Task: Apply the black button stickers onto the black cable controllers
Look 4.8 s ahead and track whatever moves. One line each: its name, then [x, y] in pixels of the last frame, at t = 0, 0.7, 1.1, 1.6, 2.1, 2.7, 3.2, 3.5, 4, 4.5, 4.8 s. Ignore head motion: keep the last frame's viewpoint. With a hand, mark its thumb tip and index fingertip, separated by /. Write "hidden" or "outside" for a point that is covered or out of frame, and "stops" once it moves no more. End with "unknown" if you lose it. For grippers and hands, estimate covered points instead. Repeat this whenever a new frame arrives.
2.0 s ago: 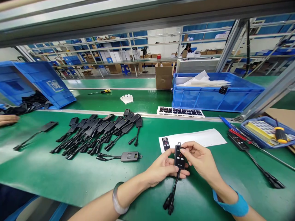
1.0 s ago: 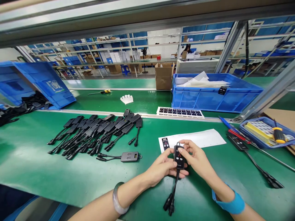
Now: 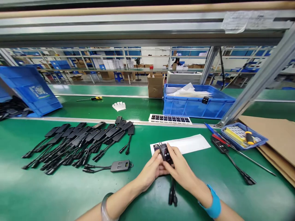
black cable controller: [165, 154] [214, 146] stops
black cable controller: [131, 130] [131, 130] [131, 130] [130, 130] [151, 140] [165, 160] [168, 161] [168, 162] [169, 162] [166, 161] [163, 160]
black button sticker: [165, 153] [214, 146] stops
black button sticker: [156, 148] [159, 154] [161, 158] [169, 151] [175, 152] [170, 159] [168, 162] [168, 162] [168, 162] [165, 161] [164, 159]
white backing sheet: [181, 145] [183, 148] [184, 152] [178, 146] stops
left hand: [163, 154]/[166, 149] [157, 160]/[158, 141] [160, 154]/[158, 142] [137, 139]/[134, 131] [152, 147]/[152, 135] [173, 172]/[170, 157] [174, 175]/[173, 157] [174, 172]/[174, 158] [174, 173]/[173, 159] [163, 154]/[170, 157] [167, 158]/[167, 154]
right hand: [166, 160]/[166, 142] [166, 153]/[164, 142] [167, 151]/[164, 148] [180, 150]/[177, 148] [182, 149]/[182, 147] [174, 150]/[174, 150] [169, 155]/[170, 154] [169, 154]/[170, 154] [169, 154]/[174, 144] [161, 175]/[162, 147] [165, 158]/[161, 148]

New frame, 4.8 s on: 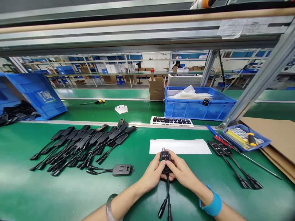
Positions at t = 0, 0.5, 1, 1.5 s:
black cable controller: [216, 147] [216, 147] [217, 146] [223, 192]
black cable controller: [224, 148] [224, 148] [228, 148] [224, 181]
black cable controller: [165, 161] [177, 153] [175, 177] [219, 204]
black button sticker: [216, 147] [216, 147] [219, 165] [223, 191]
black button sticker: [165, 160] [174, 152] [171, 173] [209, 192]
left hand: [169, 159]/[169, 155] [164, 153]/[163, 146] [170, 176]/[176, 171] [205, 199]/[215, 191]
right hand: [167, 160]/[162, 149] [174, 159]/[169, 144] [212, 147]/[214, 140] [229, 186]/[223, 172]

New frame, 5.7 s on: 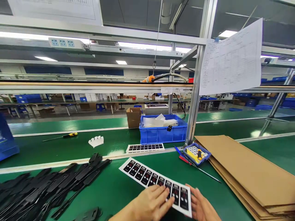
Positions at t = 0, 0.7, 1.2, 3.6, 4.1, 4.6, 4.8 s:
white sheet of black button stickers: [156, 180] outside outside hidden hidden [145, 183] [148, 182]
left hand: [166, 203]/[172, 196] outside outside unknown
right hand: [190, 190]/[180, 187] outside outside unknown

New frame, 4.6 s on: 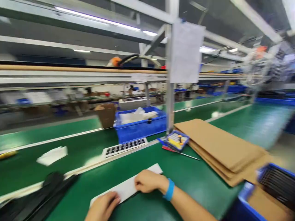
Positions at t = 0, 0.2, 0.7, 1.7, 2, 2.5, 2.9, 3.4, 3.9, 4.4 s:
black button sticker: hidden hidden hidden hidden hidden hidden hidden [149, 164] [155, 146] [136, 171]
black button sticker: hidden hidden hidden hidden hidden hidden hidden [146, 165] [134, 153] [134, 153]
white sheet of black button stickers: [128, 187] [131, 184] [140, 183] [141, 186] [138, 186] [131, 189] [134, 182] [122, 178] [118, 167] [118, 167]
left hand: [118, 198]/[117, 206] [118, 197]/[117, 202] [116, 208]/[116, 208] [119, 204]/[119, 204] [116, 204]/[114, 204] [105, 208]/[106, 206] [101, 204]/[100, 205] [85, 185]/[84, 194] [61, 217]/[62, 202] outside/[92, 215]
right hand: [135, 190]/[136, 191] [135, 188]/[134, 193] [133, 191]/[136, 195] [133, 194]/[134, 198] [139, 185]/[140, 188] [151, 178]/[151, 179] [153, 166]/[156, 166] [149, 156]/[151, 155] [158, 146]/[161, 146] [140, 165]/[143, 163]

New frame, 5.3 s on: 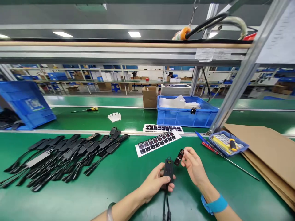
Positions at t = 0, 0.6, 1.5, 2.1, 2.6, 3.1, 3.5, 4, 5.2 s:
black cable controller: [168, 173] [162, 171] [169, 170] [170, 171] [169, 169] [167, 167] [169, 158] [210, 154] [210, 154]
black cable controller: [123, 138] [123, 138] [123, 138] [123, 138] [123, 138] [123, 138] [123, 138] [123, 138] [138, 137]
black button sticker: [179, 157] [179, 162] [171, 173] [172, 173] [170, 170] [167, 167] [168, 157] [210, 154] [210, 154]
black button sticker: [172, 135] [172, 135] [172, 135] [172, 135] [172, 135] [172, 135] [172, 135] [172, 135] [184, 149]
white sheet of black button stickers: [158, 142] [158, 142] [158, 142] [158, 142] [158, 142] [158, 142] [158, 142] [164, 149] [162, 147]
left hand: [174, 177]/[171, 169] [166, 164]/[168, 172] [174, 185]/[174, 165] [174, 181]/[175, 167] [167, 165]/[174, 166] [169, 165]/[170, 163] [166, 160]/[165, 152] [160, 165]/[161, 155] [135, 144]/[134, 139]
right hand: [184, 151]/[185, 153] [180, 153]/[182, 155] [170, 162]/[174, 164] [170, 162]/[174, 163] [167, 168]/[168, 158] [168, 165]/[163, 157] [168, 165]/[170, 147] [192, 151]/[188, 144] [188, 147]/[188, 145]

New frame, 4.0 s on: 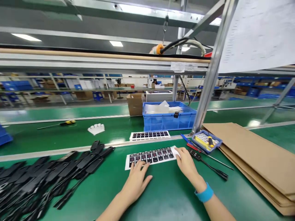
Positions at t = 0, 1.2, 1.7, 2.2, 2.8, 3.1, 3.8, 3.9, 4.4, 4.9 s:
black cable controller: [106, 152] [123, 149] [153, 172] [160, 175] [160, 176] [160, 176] [157, 175] [156, 174] [155, 176] [185, 154]
black button sticker: [170, 153] [171, 153] [165, 167] [160, 176] [161, 176] [161, 176] [158, 175] [157, 174] [156, 175] [176, 165]
left hand: [149, 175]/[150, 164] [121, 157]/[119, 151] [157, 177]/[154, 173] [163, 190]/[160, 173] [164, 186]/[161, 173] [164, 187]/[160, 173] [155, 171]/[157, 173] [154, 170]/[156, 172] [157, 172]/[157, 171] [151, 173]/[151, 160]
right hand: [179, 154]/[175, 148] [174, 151]/[175, 149] [165, 158]/[165, 157] [160, 165]/[160, 165] [159, 167]/[161, 166] [159, 167]/[161, 167] [155, 177]/[156, 163] [154, 184]/[154, 162] [157, 173]/[153, 161] [185, 160]/[180, 149]

